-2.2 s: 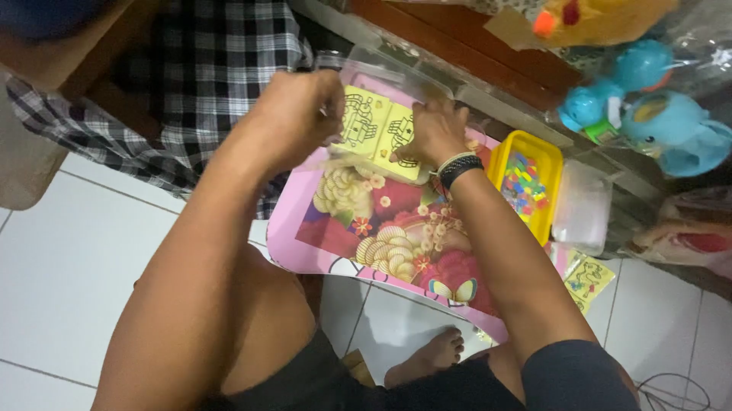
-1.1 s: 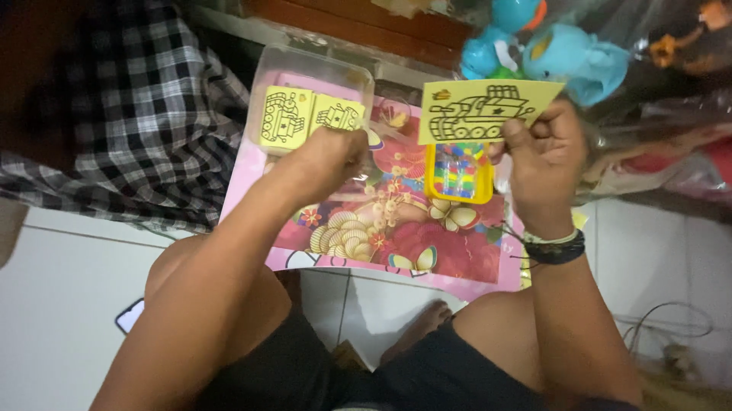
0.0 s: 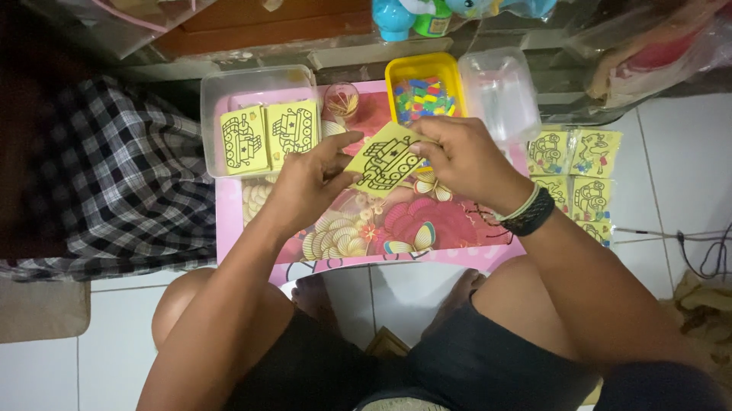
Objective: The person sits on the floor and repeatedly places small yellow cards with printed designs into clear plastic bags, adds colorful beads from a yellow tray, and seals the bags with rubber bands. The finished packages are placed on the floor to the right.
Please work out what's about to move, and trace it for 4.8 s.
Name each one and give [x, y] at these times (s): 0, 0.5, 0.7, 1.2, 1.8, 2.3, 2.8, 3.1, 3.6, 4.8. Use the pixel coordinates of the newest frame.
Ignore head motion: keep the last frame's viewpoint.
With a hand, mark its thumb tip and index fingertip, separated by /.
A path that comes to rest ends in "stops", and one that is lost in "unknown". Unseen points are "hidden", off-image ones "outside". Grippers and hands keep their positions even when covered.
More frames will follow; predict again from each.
yellow card with tank drawing: [387, 160] [377, 168] [372, 168] [350, 195] [354, 205] [343, 198] [336, 198] [338, 201] [359, 209] [356, 182]
clear plastic bag: [358, 188] [353, 193] [352, 194] [352, 184] [356, 193] [347, 181] [338, 182] [339, 188] [359, 200] [356, 178]
small packet of colorful beads: hidden hidden hidden hidden hidden hidden [428, 107] [423, 88] [384, 171] [354, 196]
left hand: [353, 180]/[360, 138] [364, 190]/[361, 179] [361, 187]/[358, 180] [359, 173]/[361, 152] [352, 188]/[358, 165] [333, 183]/[335, 159] [324, 178]/[325, 157] [336, 175]/[332, 163] [357, 192]/[360, 179] [357, 174]/[345, 168]
right hand: [415, 143]/[406, 142] [407, 151]/[403, 137] [394, 149]/[394, 137] [376, 178]/[371, 166] [397, 151]/[393, 153] [432, 137]/[431, 120] [434, 106]/[430, 101] [422, 88]/[424, 82] [387, 171]/[382, 168] [380, 148]/[381, 106]

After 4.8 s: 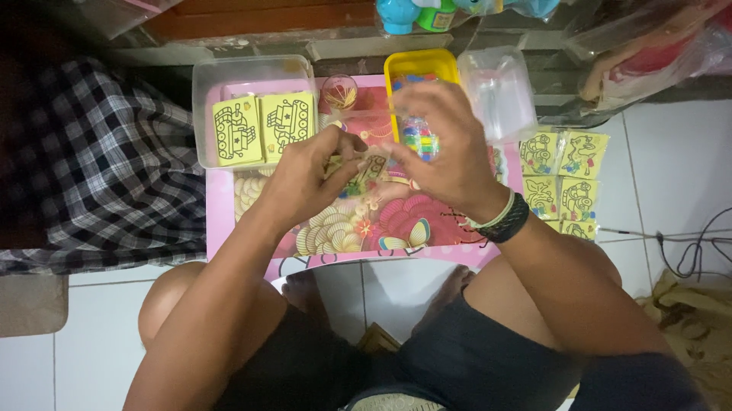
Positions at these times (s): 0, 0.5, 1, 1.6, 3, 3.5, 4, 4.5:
yellow card with tank drawing: [358, 175] [317, 154] [248, 140] [244, 144] [351, 181] [347, 179] [356, 172] [351, 157]
clear plastic bag: [358, 170] [317, 149] [247, 135] [234, 127] [352, 174] [348, 172] [355, 155] [351, 136]
small packet of colorful beads: [356, 188] [317, 177] [247, 165] hidden [346, 198] [358, 194] [370, 191] [355, 180]
left hand: [359, 166]/[347, 160] [316, 128]/[297, 133] [237, 109]/[214, 115] [244, 131]/[220, 117] [343, 165]/[347, 166] [342, 170]/[342, 166] [340, 154]/[331, 134] [318, 129]/[273, 59]
right hand: [385, 140]/[388, 96] [397, 126]/[395, 116] [344, 86]/[342, 84] [336, 93]/[341, 101] [375, 153]/[371, 149] [371, 158]/[367, 148] [370, 142]/[367, 127] [385, 114]/[405, 150]

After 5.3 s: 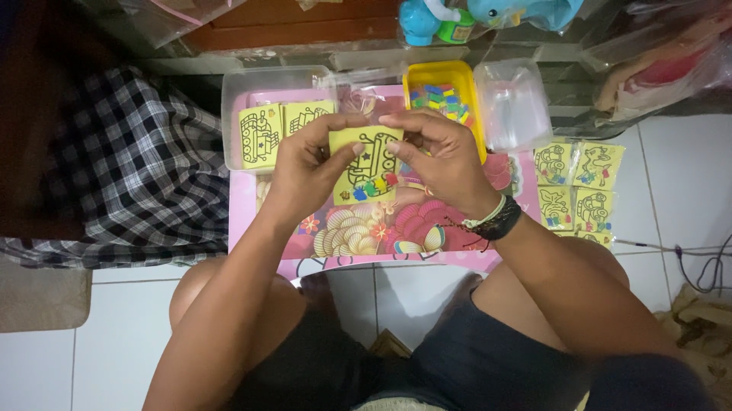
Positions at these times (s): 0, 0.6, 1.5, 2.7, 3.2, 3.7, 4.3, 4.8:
yellow card with tank drawing: [365, 164] [365, 157] [397, 166] [614, 247] [598, 254] [594, 240] stops
clear plastic bag: [365, 148] [365, 154] [397, 164] [614, 247] [598, 254] [594, 240] stops
small packet of colorful beads: [375, 186] [373, 174] [404, 191] [609, 263] hidden hidden hidden hidden
clear plastic bag: hidden hidden hidden hidden hidden hidden [490, 125] [499, 111]
left hand: [364, 142]/[368, 112] [351, 145]/[356, 128] [364, 138]/[364, 137] unknown
right hand: [386, 146]/[384, 117] [393, 141]/[389, 122] [412, 158]/[421, 154] [628, 244]/[626, 244] [570, 244]/[567, 246] [593, 211]/[607, 224] [488, 117]/[492, 110] [508, 95]/[512, 93]

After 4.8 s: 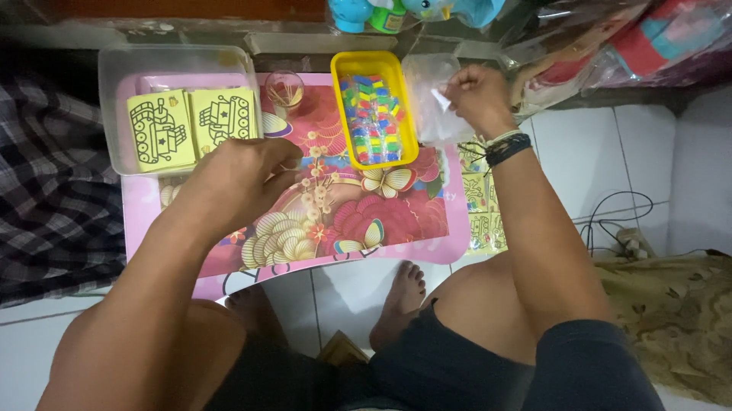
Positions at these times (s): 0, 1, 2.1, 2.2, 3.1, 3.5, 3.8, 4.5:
clear plastic bag: [438, 105] [442, 107] [394, 164] [395, 163] [372, 174] [337, 174] [312, 188] [307, 182]
left hand: [293, 178]/[293, 166] [294, 164]/[297, 149] [375, 188]/[378, 179] [380, 184]/[384, 166] [365, 174]/[360, 158] [337, 178]/[326, 157] [313, 178]/[303, 157] [301, 168]/[291, 150]
right hand: [446, 90]/[449, 88] [454, 97]/[467, 90] [412, 138]/[407, 131] [411, 144]/[407, 137] [390, 169]/[394, 107] [374, 138]/[367, 119] [328, 185]/[319, 152] [329, 165]/[328, 149]

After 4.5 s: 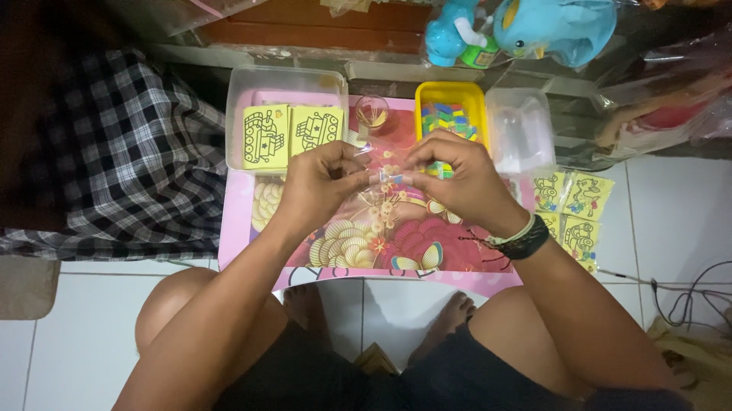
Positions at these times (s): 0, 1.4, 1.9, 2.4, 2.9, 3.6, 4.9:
yellow card with tank drawing: [265, 137] [265, 137] [265, 137] [260, 135] [263, 123] [446, 118] [442, 164]
clear plastic bag: [377, 194] [380, 212] [341, 231] [316, 233] [312, 226] [380, 211] [412, 200]
left hand: [374, 180]/[368, 164] [376, 208]/[405, 170] [330, 222]/[341, 213] [293, 224]/[305, 222] [294, 212]/[311, 211] [364, 194]/[373, 185] [411, 178]/[416, 131]
right hand: [401, 181]/[403, 167] [399, 201]/[394, 208] [346, 157]/[338, 145] [277, 151]/[281, 101] [287, 110]/[289, 102] [483, 125]/[497, 133] [464, 158]/[464, 144]

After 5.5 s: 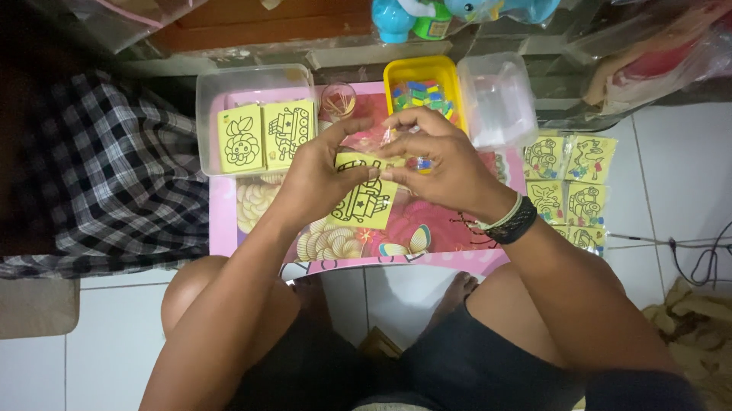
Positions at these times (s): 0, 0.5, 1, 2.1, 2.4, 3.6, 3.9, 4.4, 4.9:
yellow card with tank drawing: [366, 191] [382, 192] [362, 185] [354, 177] [362, 187] [281, 120] [230, 118] [185, 128] [203, 132]
clear plastic bag: [367, 179] [384, 180] [368, 171] [356, 161] [366, 177] [281, 102] [243, 95] [227, 96] [237, 102]
small packet of colorful beads: hidden hidden hidden [430, 116] [415, 128] [315, 133] [278, 127] [251, 135] [260, 138]
left hand: [377, 171]/[372, 116] [387, 180]/[411, 127] [359, 177]/[367, 145] [351, 176]/[346, 137] [365, 185]/[369, 153] [276, 121]/[252, 86] [248, 115]/[207, 73] [227, 124]/[202, 80] [232, 124]/[211, 84]
right hand: [381, 176]/[378, 156] [400, 153]/[408, 151] [409, 122]/[406, 122] [444, 107]/[434, 110] [433, 122]/[426, 110] [417, 127]/[411, 120] [359, 96]/[346, 93] [341, 104]/[342, 97] [351, 75]/[349, 83]

